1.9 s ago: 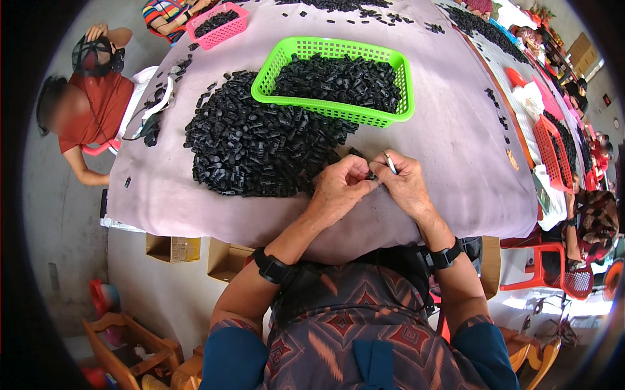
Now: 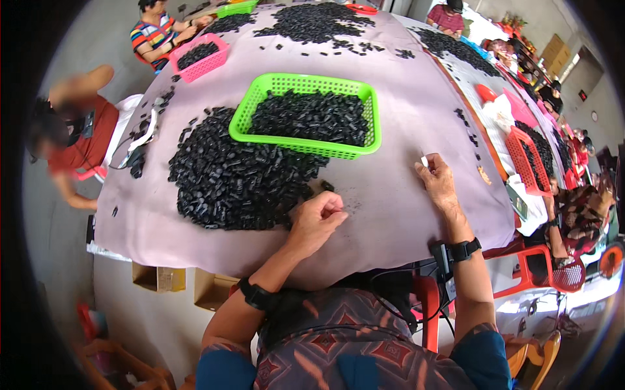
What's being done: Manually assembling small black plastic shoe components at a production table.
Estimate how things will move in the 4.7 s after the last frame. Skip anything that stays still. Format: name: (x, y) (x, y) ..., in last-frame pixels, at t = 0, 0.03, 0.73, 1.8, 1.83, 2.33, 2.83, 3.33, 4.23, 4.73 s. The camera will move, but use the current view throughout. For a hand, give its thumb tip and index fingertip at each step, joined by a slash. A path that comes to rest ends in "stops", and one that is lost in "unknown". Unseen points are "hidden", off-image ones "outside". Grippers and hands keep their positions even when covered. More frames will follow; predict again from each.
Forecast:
white and blue glue tube: (425, 163) (428, 163) (467, 170) (477, 178) stops
left hand: (345, 214)/(342, 209) (344, 214)/(341, 209) (344, 216)/(341, 211) (426, 277)/(437, 251) (426, 277)/(437, 252) (421, 269)/(440, 246) (425, 255)/(437, 239) (422, 257)/(440, 227) (432, 230)/(442, 214) (437, 218)/(436, 216)
right hand: (420, 165)/(425, 166) (423, 166)/(428, 167) (461, 172)/(468, 164) (327, 213)/(331, 206) (327, 213)/(331, 206) (324, 211)/(332, 204) (324, 206)/(329, 204) (328, 203)/(335, 207) (336, 209)/(339, 209) (330, 202)/(336, 205)

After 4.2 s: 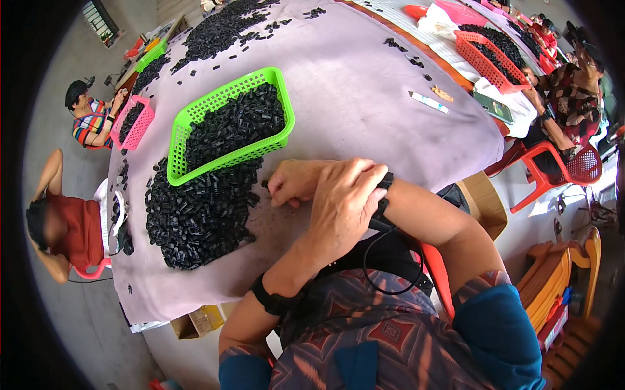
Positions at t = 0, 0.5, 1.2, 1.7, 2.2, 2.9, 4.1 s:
left hand: (380, 190)/(383, 167) (386, 171)/(385, 169) (365, 145)/(365, 154) (366, 178)/(374, 162) (381, 235)/(405, 228) (392, 269)/(419, 236) (361, 255)/(378, 225)
right hand: (283, 207)/(289, 204) (276, 202)/(285, 201) (269, 179)/(276, 177) (306, 192)/(316, 190) (304, 218)/(313, 214) (335, 236)/(344, 228) (280, 286)/(280, 275)

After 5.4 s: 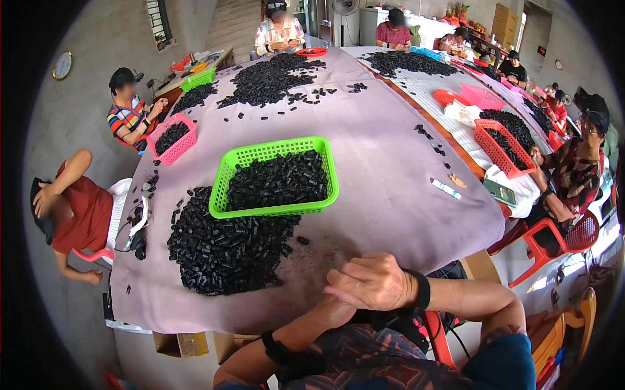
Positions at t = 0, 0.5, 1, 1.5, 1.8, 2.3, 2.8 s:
black strap-on camera device: hidden (387, 290) (376, 288) (373, 261) (400, 227) (438, 129) (431, 144)
right hand: (334, 289)/(337, 278) (362, 261)/(354, 237) (382, 296)/(370, 271) (384, 304)/(386, 272) (404, 264)/(415, 236) (443, 151)/(449, 135) (425, 152)/(436, 153)

